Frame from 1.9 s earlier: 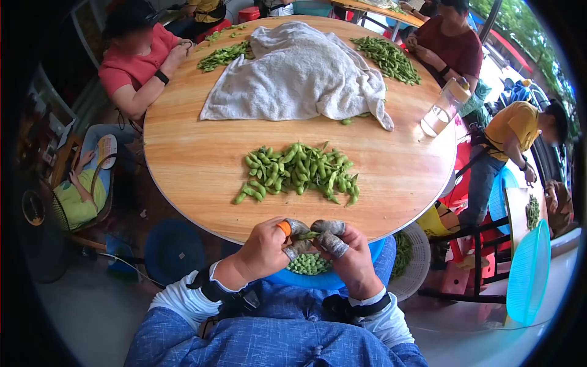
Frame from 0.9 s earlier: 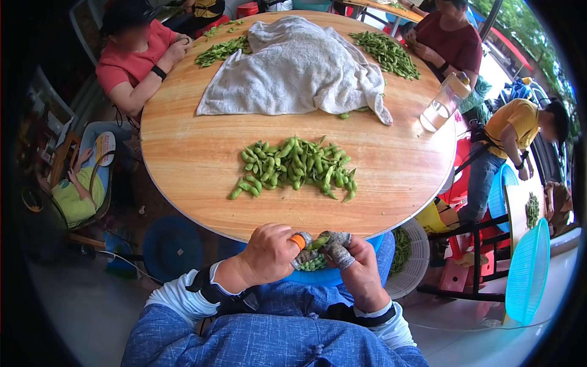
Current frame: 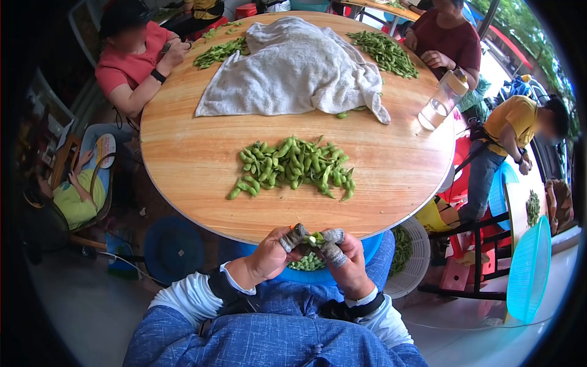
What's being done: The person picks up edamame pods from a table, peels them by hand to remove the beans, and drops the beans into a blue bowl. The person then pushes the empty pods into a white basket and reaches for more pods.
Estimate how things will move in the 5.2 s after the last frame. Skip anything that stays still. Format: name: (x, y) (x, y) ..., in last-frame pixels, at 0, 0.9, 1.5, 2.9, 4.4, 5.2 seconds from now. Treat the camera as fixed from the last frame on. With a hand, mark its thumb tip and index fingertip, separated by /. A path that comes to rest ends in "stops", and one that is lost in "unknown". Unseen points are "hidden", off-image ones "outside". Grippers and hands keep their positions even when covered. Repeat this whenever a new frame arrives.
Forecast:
green edamame pod: (247, 187) (247, 187) (247, 187) (311, 239) (316, 242) hidden
left hand: (297, 231)/(306, 239) (303, 227)/(309, 238) (308, 251)/(313, 248) (303, 250)/(302, 236) (312, 248)/(314, 248) (284, 247)/(288, 237)
right hand: (326, 248)/(320, 239) (318, 252)/(319, 243) (321, 258)/(320, 247) (322, 244)/(312, 245) (320, 253)/(318, 244) (419, 251)/(422, 242)

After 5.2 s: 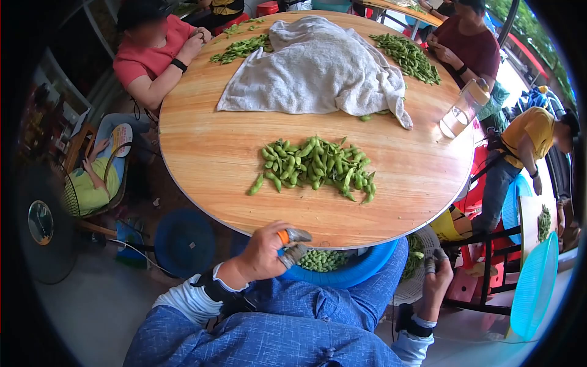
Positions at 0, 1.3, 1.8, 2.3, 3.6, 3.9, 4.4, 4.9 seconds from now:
green edamame pod: (256, 184) (335, 240) (338, 242) (338, 246) (328, 243) (348, 244) (426, 251) hidden
small pale green bean: hidden (236, 209) (236, 209) (236, 209) (236, 209) (236, 209) (298, 237) (319, 246)
left hand: (303, 247)/(307, 238) (327, 248)/(326, 242) (332, 249)/(332, 244) (330, 251)/(331, 240) (322, 246)/(330, 245) (289, 234)/(303, 224) (296, 235)/(301, 230) (286, 200)/(282, 192)
right hand: (433, 259)/(436, 250) (342, 247)/(334, 244) (344, 248)/(336, 243) (347, 249)/(340, 242) (337, 257)/(337, 247) (360, 247)/(360, 240) (432, 252)/(430, 250) (420, 245)/(422, 236)

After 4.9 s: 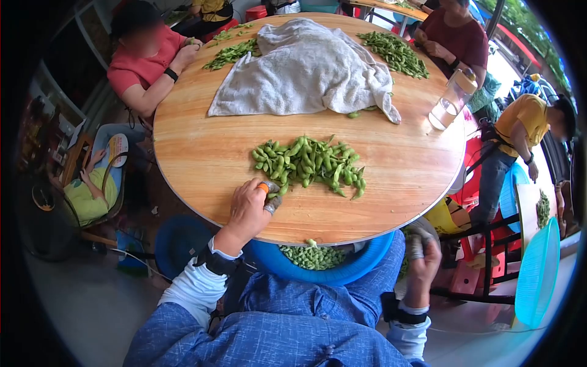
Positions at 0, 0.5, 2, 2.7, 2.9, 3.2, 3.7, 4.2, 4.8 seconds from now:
green edamame pod: (278, 193) (287, 207) (320, 238) (324, 239) (325, 240) (325, 242) (325, 239) (320, 237) (331, 235)
left hand: (276, 199)/(273, 191) (286, 212)/(283, 208) (317, 243)/(316, 244) (316, 249)/(315, 240) (314, 252)/(319, 239) (323, 252)/(324, 250) (320, 250)/(322, 235) (311, 240)/(320, 231) (305, 252)/(322, 234)
right hand: (413, 237)/(414, 228) (302, 237)/(299, 226) (330, 245)/(324, 237) (333, 243)/(329, 236) (333, 245)/(329, 239) (332, 247)/(329, 241) (335, 248)/(331, 240) (333, 242)/(332, 234) (331, 244)/(327, 238)

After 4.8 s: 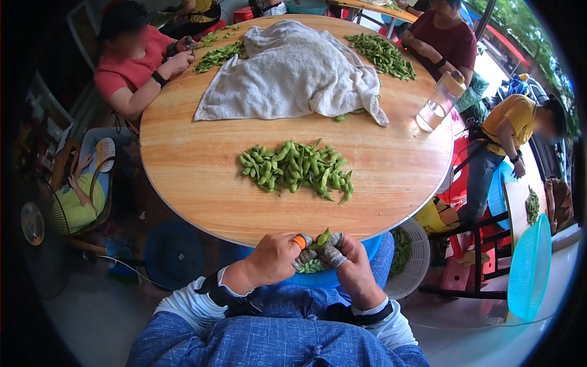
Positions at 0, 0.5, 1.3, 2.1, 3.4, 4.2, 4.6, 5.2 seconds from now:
green edamame pod: (320, 240) (317, 241) (308, 248) (310, 260) hidden hidden hidden hidden
green edamame pod: hidden hidden hidden hidden (276, 151) (304, 238) (320, 241) (321, 247)
left hand: (296, 258)/(311, 240) (306, 242)/(315, 244) (309, 255)/(311, 253) (302, 262)/(314, 255) (274, 152)/(275, 144) (298, 231)/(302, 233) (312, 254)/(315, 249) (312, 258)/(306, 266)
right hand: (321, 249)/(316, 243) (317, 251)/(318, 243) (320, 254)/(317, 245) (318, 267)/(317, 255) (361, 241)/(363, 228) (319, 246)/(317, 234) (334, 248)/(325, 242) (334, 254)/(324, 251)

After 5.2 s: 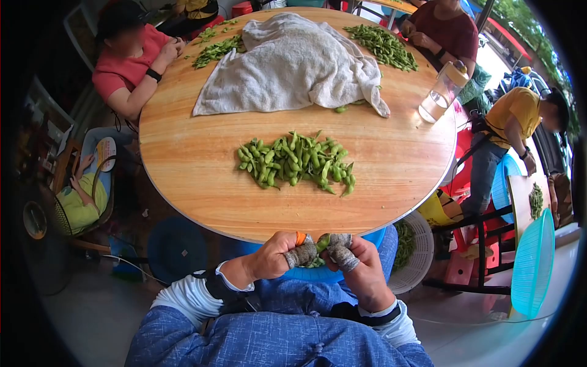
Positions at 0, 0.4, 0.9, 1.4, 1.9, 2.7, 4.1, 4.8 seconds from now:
left hand: (312, 253)/(306, 261) (315, 254)/(310, 263) (318, 252)/(314, 245) (315, 247)/(321, 242) (321, 249)/(321, 238) (319, 243)/(321, 243) (320, 245)/(322, 242) (315, 237)/(309, 249)
right hand: (335, 249)/(325, 246) (335, 248)/(324, 247) (334, 242)/(327, 237) (334, 249)/(327, 240) (336, 240)/(331, 233) (328, 245)/(322, 237) (334, 240)/(329, 239) (329, 251)/(325, 247)

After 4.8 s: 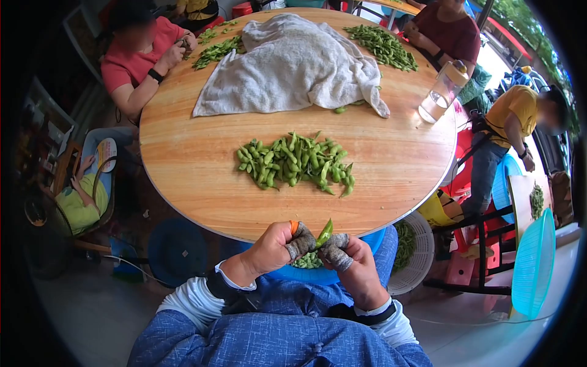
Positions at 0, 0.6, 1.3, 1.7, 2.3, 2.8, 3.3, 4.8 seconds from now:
left hand: (313, 238)/(308, 249) (320, 247)/(310, 256) (307, 255)/(313, 237) (316, 248)/(320, 240) (310, 245)/(317, 235) (315, 238)/(323, 237) (317, 240)/(321, 232) (311, 173)/(310, 167)
right hand: (328, 251)/(324, 247) (330, 249)/(324, 250) (330, 247)/(325, 240) (327, 252)/(324, 241) (326, 255)/(327, 247) (326, 255)/(328, 247) (323, 255)/(327, 244) (343, 243)/(340, 230)

